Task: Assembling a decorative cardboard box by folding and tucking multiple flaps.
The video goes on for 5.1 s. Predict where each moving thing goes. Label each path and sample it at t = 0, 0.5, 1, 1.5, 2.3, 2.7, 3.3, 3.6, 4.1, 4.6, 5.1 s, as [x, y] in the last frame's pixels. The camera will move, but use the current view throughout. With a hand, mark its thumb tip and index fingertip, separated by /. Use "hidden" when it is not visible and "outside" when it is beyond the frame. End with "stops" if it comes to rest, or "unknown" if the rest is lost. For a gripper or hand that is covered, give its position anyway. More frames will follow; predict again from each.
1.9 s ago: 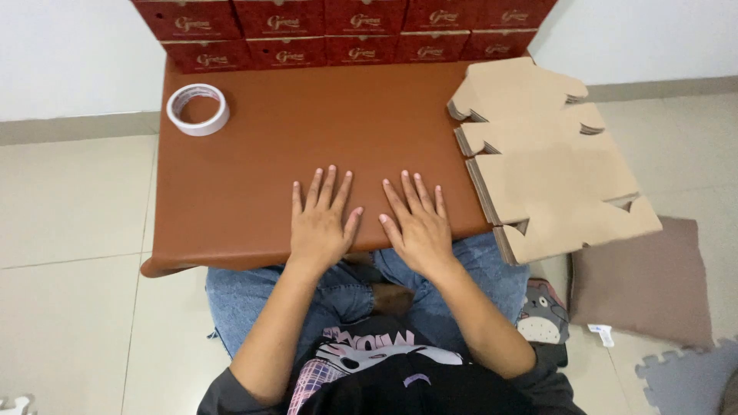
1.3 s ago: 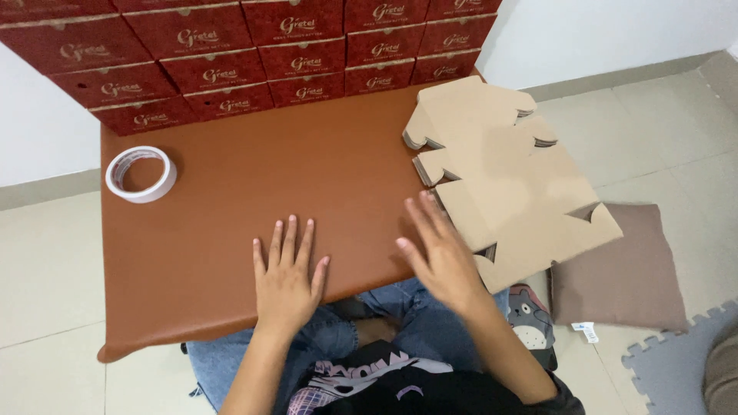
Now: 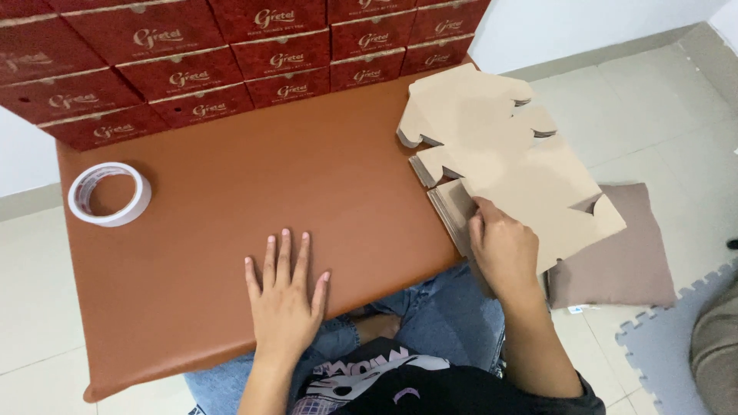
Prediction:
red and tan cardboard box blank: [510, 173] [344, 233] [277, 242] [272, 244] [245, 254] [250, 253] [251, 253] [256, 249] [294, 234] [284, 233] [291, 222]
left hand: [327, 277]/[302, 236] [294, 315]/[277, 278] [297, 286]/[289, 255] [323, 291]/[293, 247] [322, 305]/[327, 241] [335, 299]/[333, 253] [336, 299]/[332, 257] [354, 335]/[334, 273] [297, 371]/[281, 285] [249, 281]/[251, 276] [253, 247]/[208, 244]
right hand: [480, 218]/[481, 201] [389, 297]/[364, 274] [330, 317]/[323, 269] [379, 258]/[399, 213] [347, 267]/[338, 236] [324, 223]/[327, 183] [325, 232]/[325, 189] [372, 275]/[352, 239] [355, 315]/[324, 299] [333, 221]/[331, 212] [316, 195]/[318, 178]

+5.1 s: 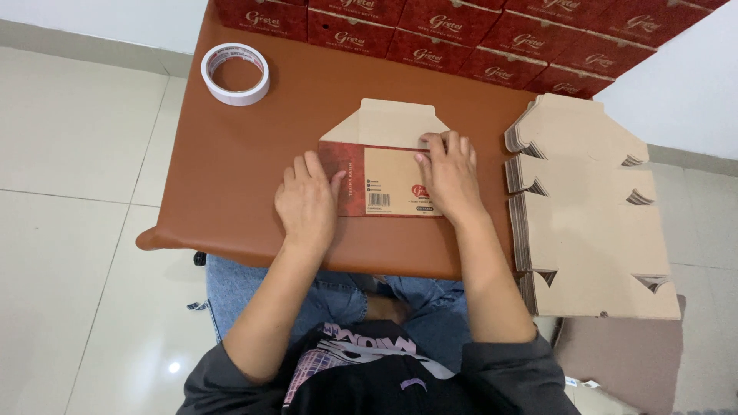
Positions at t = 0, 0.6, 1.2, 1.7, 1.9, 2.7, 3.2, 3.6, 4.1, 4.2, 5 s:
red and tan cardboard box blank: [392, 167] [395, 166] [399, 167] [394, 169] [393, 170] [413, 184] [395, 223] stops
left hand: [343, 177]/[311, 157] [387, 191]/[384, 152] [383, 182]/[388, 149] [376, 171]/[382, 146] [369, 171]/[344, 103] [344, 187]/[352, 173] [343, 216]/[333, 203] [353, 206]/[343, 171] [386, 214]/[381, 174] [369, 208]/[362, 169] [365, 219]/[372, 149]
right hand: [418, 156]/[424, 142] [402, 182]/[412, 148] [391, 187]/[397, 155] [419, 176]/[425, 151] [424, 171]/[435, 145] [463, 195]/[456, 174] [450, 235]/[447, 222] [435, 221]/[460, 185] [378, 222]/[398, 185] [405, 219]/[422, 186] [433, 217]/[422, 162]

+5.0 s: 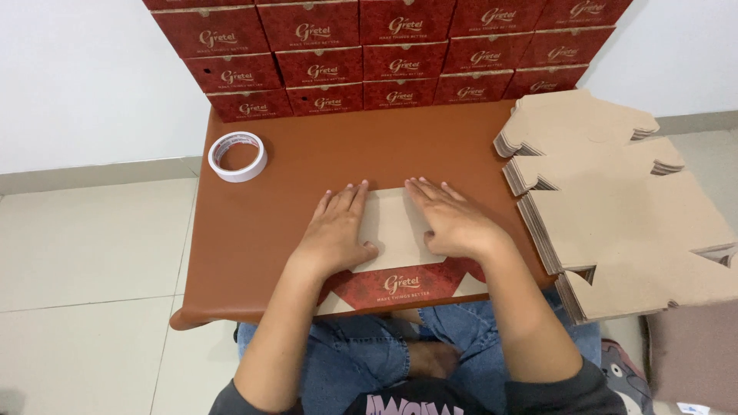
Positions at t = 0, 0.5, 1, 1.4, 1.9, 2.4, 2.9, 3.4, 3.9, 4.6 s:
left hand: [368, 252]/[362, 185] [360, 254]/[362, 209] [365, 251]/[350, 210] [369, 250]/[350, 209] [363, 257]/[377, 213] [384, 250]/[375, 208] [390, 246]/[362, 204] [366, 268]/[351, 214] [378, 248]/[362, 211] [358, 264]/[372, 237]
right hand: [435, 236]/[413, 186] [408, 228]/[402, 197] [372, 236]/[368, 200] [435, 232]/[436, 197] [432, 239]/[441, 190] [400, 249]/[412, 217] [403, 287]/[413, 240] [403, 288]/[414, 241] [405, 287]/[417, 242] [435, 258]/[425, 234]

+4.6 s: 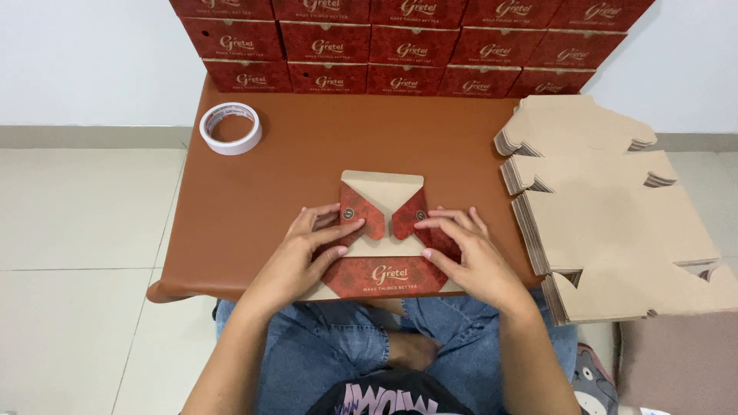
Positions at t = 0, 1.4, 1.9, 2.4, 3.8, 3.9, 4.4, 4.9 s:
red and tan cardboard box blank: [385, 240] [390, 223] [385, 228] [382, 228] [379, 209] stops
left hand: [345, 251]/[362, 226] [341, 176]/[347, 170] [334, 197]/[360, 178] [335, 216]/[360, 176] [359, 189]/[363, 170] [359, 188]/[358, 170] [358, 190]/[354, 166] [328, 193]/[308, 160]
right hand: [424, 251]/[415, 227] [430, 185]/[425, 179] [420, 194]/[413, 180] [381, 194]/[395, 177] [418, 196]/[413, 186] [407, 224]/[402, 205] [408, 216]/[402, 206] [415, 217]/[405, 207]

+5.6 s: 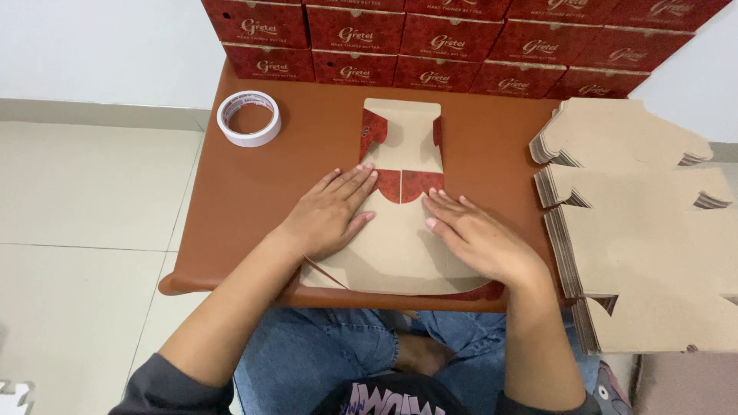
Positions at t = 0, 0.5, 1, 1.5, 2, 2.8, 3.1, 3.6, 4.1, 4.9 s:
red and tan cardboard box blank: [399, 212] [402, 194] [405, 215] [407, 211] [405, 211] [407, 209] [411, 207] [410, 208] [407, 209] [421, 210]
left hand: [372, 215]/[374, 177] [372, 196]/[375, 160] [344, 320]/[366, 276] [399, 281]/[403, 240] [421, 290]/[423, 239] [370, 262]/[307, 225] [378, 266]/[334, 218] [423, 287]/[375, 219] [395, 261]/[368, 203] [340, 248]/[305, 204]
right hand: [435, 222]/[427, 206] [443, 203]/[436, 198] [432, 331]/[432, 282] [474, 267]/[513, 241] [430, 285]/[438, 243] [430, 310]/[444, 263] [431, 310]/[446, 260] [430, 311]/[447, 260] [430, 310]/[443, 260] [483, 261]/[532, 225]

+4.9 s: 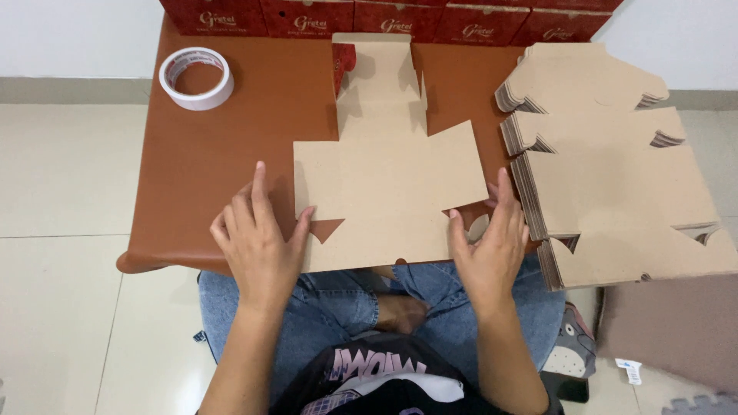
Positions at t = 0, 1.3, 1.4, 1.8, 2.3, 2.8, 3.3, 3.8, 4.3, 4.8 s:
red and tan cardboard box blank: [386, 164] [383, 155] [384, 155] [383, 153] [384, 156] [382, 157] [381, 155] [386, 174] [382, 197] [384, 182]
left hand: [307, 210]/[262, 165] [401, 269]/[397, 214] [401, 268]/[396, 216] [363, 266]/[340, 213] [372, 287]/[337, 246] [399, 275]/[375, 214] [353, 260]/[353, 219] [321, 274]/[329, 259] [356, 311]/[361, 269] [382, 237]/[379, 231]
right hand: [454, 212]/[499, 171] [406, 271]/[421, 225] [407, 264]/[420, 216] [424, 266]/[420, 232] [425, 267]/[420, 232] [417, 270]/[420, 233] [452, 254]/[469, 230] [473, 254]/[487, 231] [429, 300]/[416, 299] [453, 281]/[435, 274]

